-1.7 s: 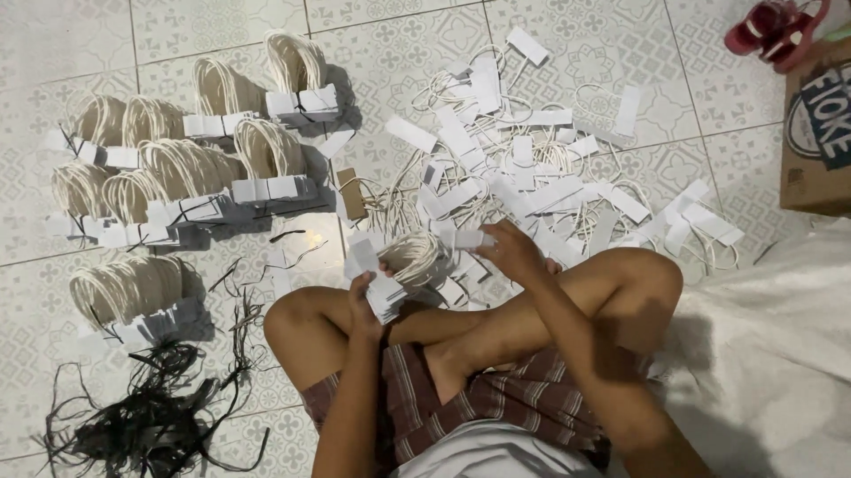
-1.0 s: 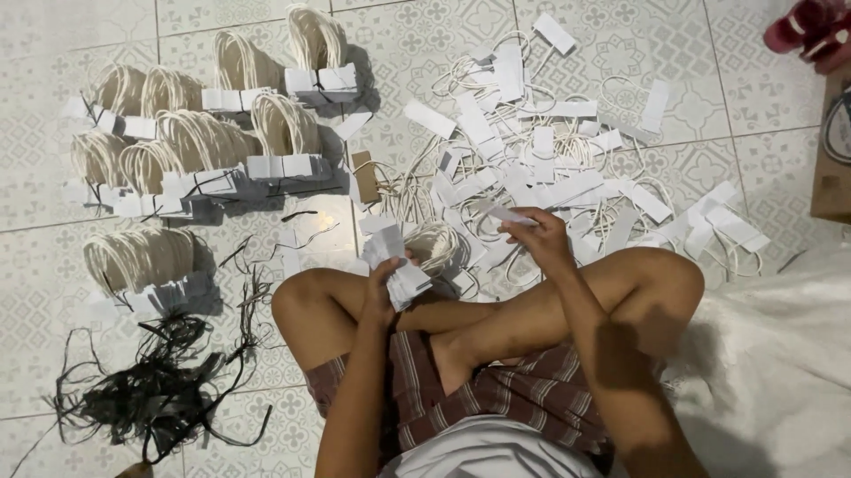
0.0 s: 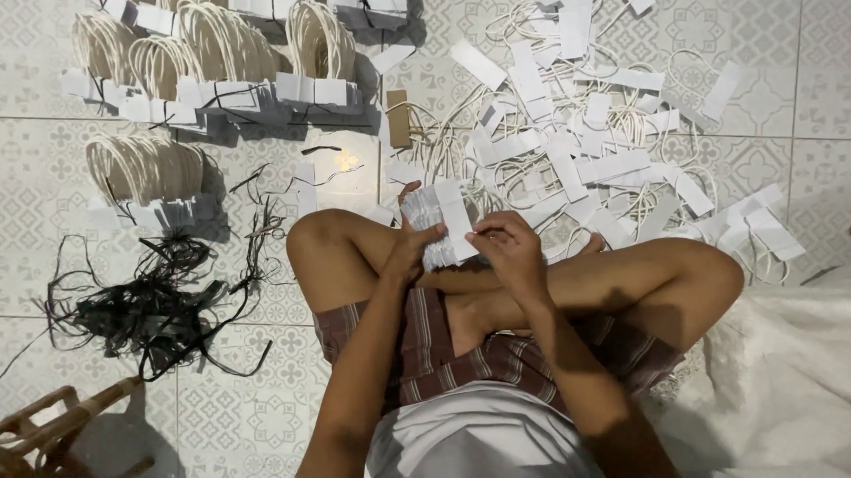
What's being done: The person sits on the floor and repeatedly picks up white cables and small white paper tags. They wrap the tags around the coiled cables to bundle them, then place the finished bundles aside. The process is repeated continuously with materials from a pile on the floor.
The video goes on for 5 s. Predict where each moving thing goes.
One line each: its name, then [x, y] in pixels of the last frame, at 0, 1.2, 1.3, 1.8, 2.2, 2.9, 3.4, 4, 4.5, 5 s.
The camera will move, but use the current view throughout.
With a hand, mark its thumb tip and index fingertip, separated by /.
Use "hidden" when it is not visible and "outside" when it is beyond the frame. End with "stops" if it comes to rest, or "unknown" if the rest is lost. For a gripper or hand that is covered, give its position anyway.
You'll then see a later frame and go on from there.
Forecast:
stack of white paper tags with cord loops: [428, 226] [438, 242] [442, 248] [454, 273] [454, 268] [440, 281] [432, 266] [454, 283] stops
single white paper tag with cord loop: [456, 223] [463, 264] [467, 271] [474, 295] [477, 297] [459, 302] [470, 279] [463, 291] hidden hidden
left hand: [454, 223]/[422, 182] [437, 285]/[409, 197] [438, 293]/[412, 202] [453, 316]/[448, 228] [445, 310]/[422, 217] [427, 312]/[429, 232] [422, 279]/[415, 244] [425, 284]/[441, 262] [446, 287]/[453, 263] [427, 279]/[449, 263]
right hand: [470, 237]/[477, 230] [537, 236]/[524, 237] [547, 239]/[537, 238] [558, 268]/[549, 261] [572, 272]/[569, 262] [545, 284]/[550, 279] [566, 281]/[565, 275] [558, 289]/[529, 285] [475, 314]/[469, 306] [456, 351]/[461, 301]

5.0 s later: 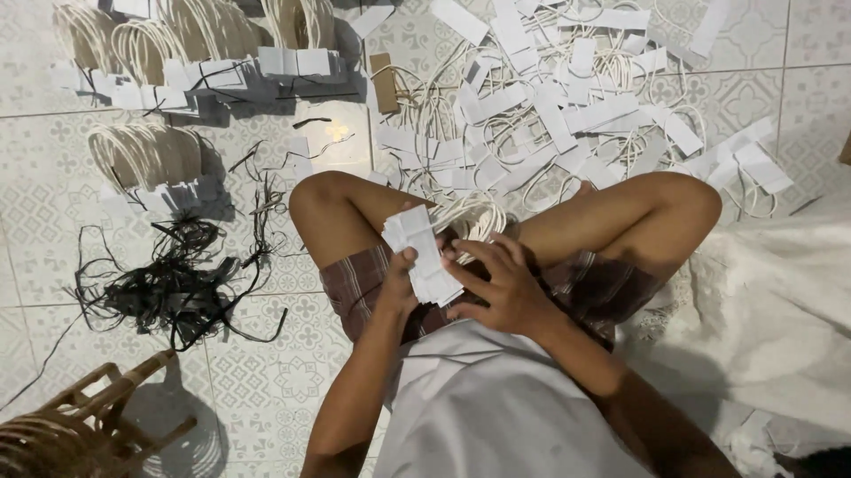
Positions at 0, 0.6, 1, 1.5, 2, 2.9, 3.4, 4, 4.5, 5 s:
stack of white paper tags with cord loops: [436, 248] [429, 259] [421, 264] [420, 247] [419, 238] [424, 228] [456, 238] [450, 229] [462, 252] [462, 257]
left hand: [409, 245]/[433, 226] [426, 279]/[421, 218] [419, 277]/[421, 223] [419, 262]/[424, 209] [416, 247]/[424, 205] [400, 233]/[403, 176] [456, 229]/[456, 200] [477, 249]/[427, 178] [487, 273]/[455, 182] [483, 278]/[463, 187]
right hand: [443, 313]/[444, 263] [460, 281]/[450, 277] [452, 287]/[458, 288] [450, 270]/[458, 271] [462, 260]/[456, 261] [539, 213]/[525, 227] [483, 234]/[498, 189] [453, 310]/[465, 233] [470, 322]/[479, 239] [459, 325]/[488, 230]

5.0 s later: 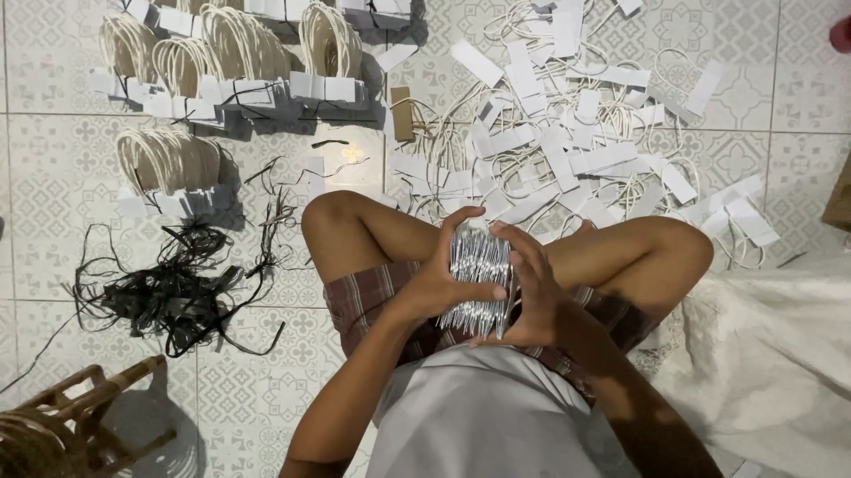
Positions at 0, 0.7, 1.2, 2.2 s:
stack of white paper tags with cord loops: [477, 276] [475, 275] [473, 277] [429, 272]
left hand: [496, 298]/[481, 210] [486, 288]/[479, 211] [491, 293]/[479, 214] [435, 279]/[410, 225]
right hand: [469, 343]/[507, 252] [475, 338]/[515, 248] [466, 334]/[497, 254] [450, 327]/[440, 287]

